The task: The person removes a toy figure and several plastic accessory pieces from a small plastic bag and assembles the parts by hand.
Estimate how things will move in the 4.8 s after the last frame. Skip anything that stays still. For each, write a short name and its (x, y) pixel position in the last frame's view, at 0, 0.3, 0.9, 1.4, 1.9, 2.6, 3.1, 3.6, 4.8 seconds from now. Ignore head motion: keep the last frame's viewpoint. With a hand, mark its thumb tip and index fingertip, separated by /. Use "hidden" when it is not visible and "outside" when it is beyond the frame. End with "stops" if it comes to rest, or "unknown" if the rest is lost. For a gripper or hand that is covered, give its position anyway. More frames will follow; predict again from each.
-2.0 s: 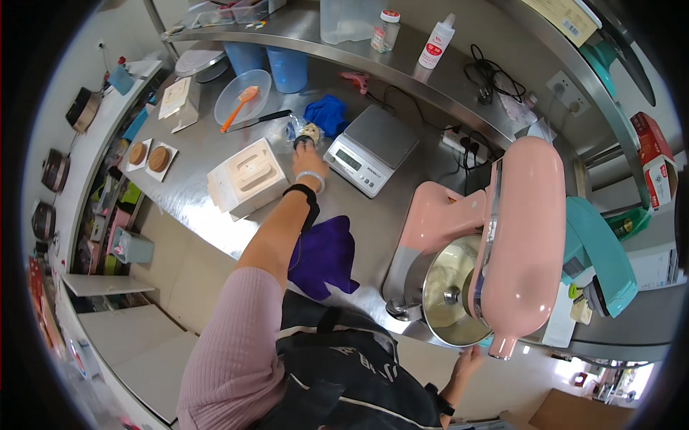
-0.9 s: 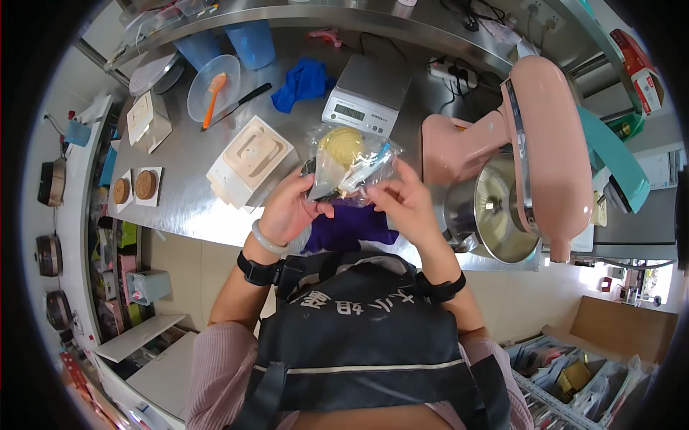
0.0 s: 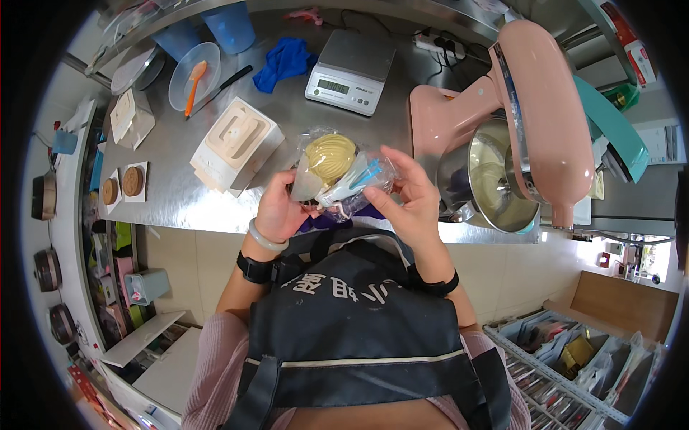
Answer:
clear plastic bag: (342, 172) (340, 179) (345, 184) (339, 180) (336, 180) (339, 180) (337, 176) (324, 155) (337, 173)
blonde doll head: (331, 156) (334, 167) (351, 161) (349, 160) (349, 161) (350, 162) (346, 156) (324, 137) (347, 154)
doll body in blue dress: (353, 183) (353, 194) (362, 192) (355, 195) (352, 197) (354, 198) (353, 192) (340, 173) (313, 174)
translucent plastic cape: (307, 181) (307, 187) (316, 179) (313, 175) (313, 176) (318, 180) (317, 180) (321, 166) hidden
round black figure base: hidden hidden (305, 190) (301, 178) (301, 175) (301, 177) (300, 174) hidden (366, 180)
left hand: (292, 170)/(322, 170) (293, 174)/(317, 178) (293, 167)/(324, 156) (283, 166)/(319, 146) (285, 167)/(316, 143) (299, 176)/(320, 145) (298, 177)/(318, 151) (322, 190)/(306, 144) (325, 177)/(311, 155)
right hand: (367, 193)/(390, 148) (363, 201)/(374, 161) (375, 186)/(383, 169) (373, 190)/(382, 172) (372, 193)/(380, 170) (372, 192)/(380, 166) (372, 189)/(378, 164) (369, 187)/(383, 159) (364, 190)/(374, 160)

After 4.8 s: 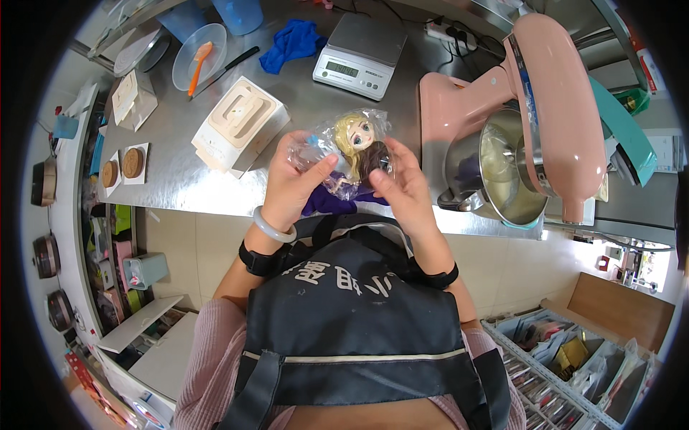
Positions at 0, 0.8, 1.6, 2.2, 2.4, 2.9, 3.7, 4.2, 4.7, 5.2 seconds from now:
clear plastic bag: (344, 154) (346, 157) (346, 160) (339, 167) (355, 172) (354, 170) (363, 164) (358, 147) (342, 149) (352, 139)
blonde doll head: (355, 134) (357, 142) (356, 155) (353, 167) (370, 180) (372, 182) (382, 181) (361, 168) (360, 171) (370, 160)
doll body in blue dress: (319, 154) (324, 158) (327, 151) (332, 147) (349, 160) (348, 159) (362, 151) (328, 142) (352, 139) (373, 142)
round black figure base: (375, 162) (376, 171) (351, 188) (338, 199) (344, 202) (343, 198) (349, 184) (324, 172) (327, 167) (337, 149)
left hand: (331, 157)/(317, 135) (325, 168)/(317, 133) (348, 174)/(342, 140) (341, 185)/(351, 157) (336, 199)/(348, 170) (340, 197)/(348, 168) (348, 170)/(356, 158) (317, 160)/(327, 141) (326, 141)/(336, 137) (328, 140)/(333, 142)
right hand: (373, 172)/(383, 142) (399, 151)/(398, 139) (402, 162)/(404, 172) (368, 180)/(372, 164) (398, 155)/(396, 154) (418, 155)/(393, 134) (405, 143)/(397, 145) (417, 146)/(419, 133) (349, 151)/(357, 135) (376, 140)/(385, 136)

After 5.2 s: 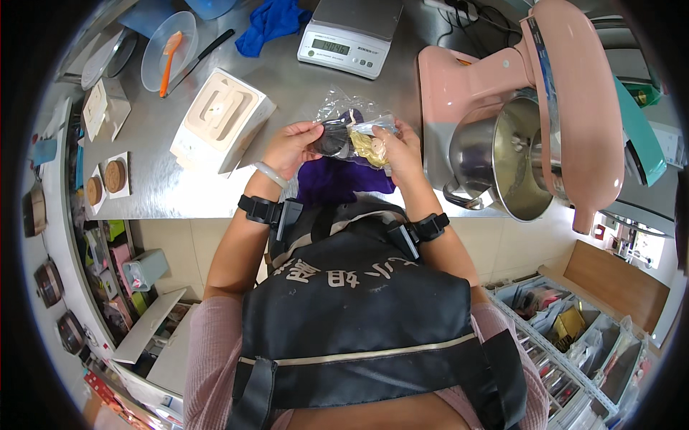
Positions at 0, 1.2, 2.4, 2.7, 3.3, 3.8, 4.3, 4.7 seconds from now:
clear plastic bag: (348, 127) (345, 124) (329, 103) (309, 81) stops
blonde doll head: (369, 148) (366, 159) (395, 149) (389, 145) (380, 149) (371, 155) (394, 154) (390, 154)
doll body in blue dress: (371, 128) (370, 133) (406, 127) (403, 120) (384, 113) (374, 113) (303, 137) (309, 171)
translucent plastic cape: hidden hidden (377, 129) (369, 117) (332, 118) (334, 108) (320, 116) (308, 124)
round black figure base: (332, 139) (333, 134) (308, 103) (297, 87) stops
left hand: (321, 130)/(327, 130) (324, 126)/(326, 126) (301, 108)/(299, 108) (324, 104)/(305, 101) (335, 114)/(341, 116) (359, 110)/(371, 110) (304, 120)/(321, 102) (311, 156)/(328, 139)
right hand: (375, 127)/(384, 119) (355, 149)/(369, 125) (383, 136)/(403, 119) (381, 125)/(401, 113) (396, 114)/(376, 115) (390, 114)/(362, 115) (388, 164)/(391, 119) (382, 172)/(390, 120)

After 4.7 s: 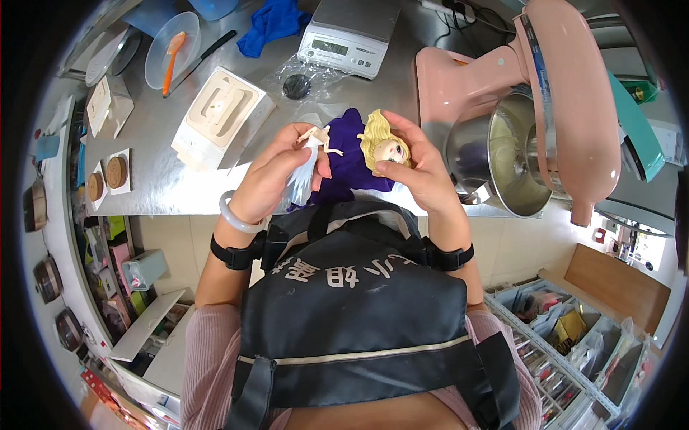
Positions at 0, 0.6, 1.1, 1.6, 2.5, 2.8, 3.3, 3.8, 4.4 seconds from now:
blonde doll head: (385, 148) (375, 155) (375, 158) (384, 164) (380, 155) (372, 158) (373, 137) (381, 131) (391, 124)
doll body in blue dress: (306, 164) (333, 177) (326, 175) (332, 196) (324, 192) (331, 190) (320, 174) (264, 156) (243, 155)
left hand: (307, 149)/(325, 133) (334, 184)/(329, 155) (334, 180)/(326, 154) (334, 182)/(351, 178) (321, 178)/(340, 172) (308, 186)/(347, 169) (302, 177)/(323, 163) (253, 154)/(272, 143) (236, 146)/(254, 142)
right hand: (378, 166)/(385, 116) (379, 176)/(378, 126) (379, 175)/(377, 128) (379, 180)/(381, 134) (368, 167)/(367, 142) (379, 144)/(367, 139) (371, 131)/(369, 125) (353, 118)/(363, 102) (315, 125)/(316, 112)

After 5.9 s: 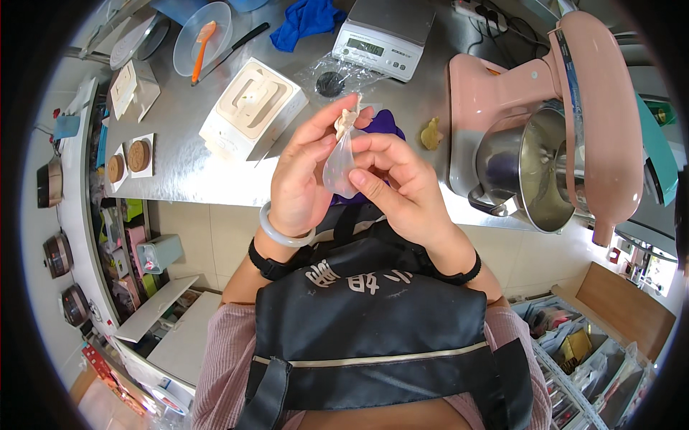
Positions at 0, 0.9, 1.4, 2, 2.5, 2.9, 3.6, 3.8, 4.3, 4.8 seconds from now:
doll body in blue dress: (343, 138) (348, 132) (347, 135) (342, 162) (335, 165) (337, 170) (338, 169) stops
translucent plastic cape: (340, 169) (344, 166) (339, 164) (360, 153) (361, 155) (367, 157) (362, 162) (364, 159) (364, 158) (370, 158)
left hand: (328, 137)/(353, 99) (334, 142)/(351, 97) (321, 132)/(345, 104) (308, 124)/(345, 103) (310, 124)/(346, 108) (327, 130)/(354, 111) (344, 143)/(347, 108) (341, 140)/(347, 106) (348, 144)/(347, 110) (347, 135)/(344, 118)
right hand: (355, 177)/(350, 147) (352, 177)/(349, 156) (353, 176)/(351, 155) (375, 163)/(378, 144) (378, 162)/(381, 144) (379, 158)/(379, 143) (378, 161)/(374, 144) (381, 157)/(376, 141) (378, 154)/(377, 140) (367, 162)/(371, 145)

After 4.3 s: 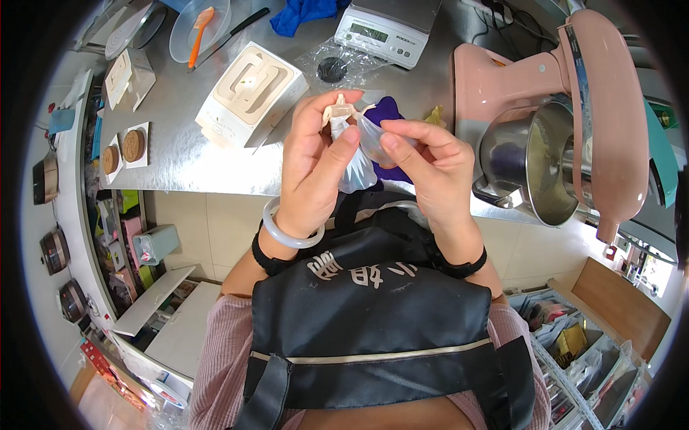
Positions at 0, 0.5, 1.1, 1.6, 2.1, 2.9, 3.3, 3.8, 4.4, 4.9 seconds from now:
doll body in blue dress: (350, 153) (348, 154) (349, 154) (340, 150) (350, 136) (358, 129) (360, 131) (371, 148) (365, 128) (366, 130)
translucent plastic cape: (376, 142) (380, 142) (379, 147) (374, 150) (361, 152) (364, 152) (366, 158) (390, 152) (370, 150) (375, 154)
left hand: (354, 129)/(353, 93) (354, 119)/(350, 102) (353, 121)/(352, 101) (309, 112)/(340, 94) (308, 115)/(362, 88) (335, 124)/(362, 83) (361, 136)/(362, 86) (364, 150)/(376, 86) (364, 136)/(365, 83) (359, 135)/(366, 87)
right hand: (385, 140)/(384, 125) (373, 148)/(377, 130) (389, 133)/(377, 126) (371, 161)/(370, 142) (369, 158)/(367, 140) (371, 151)/(369, 140) (374, 152)/(374, 145) (381, 150)/(386, 132) (373, 159)/(376, 144) (369, 160)/(377, 147)

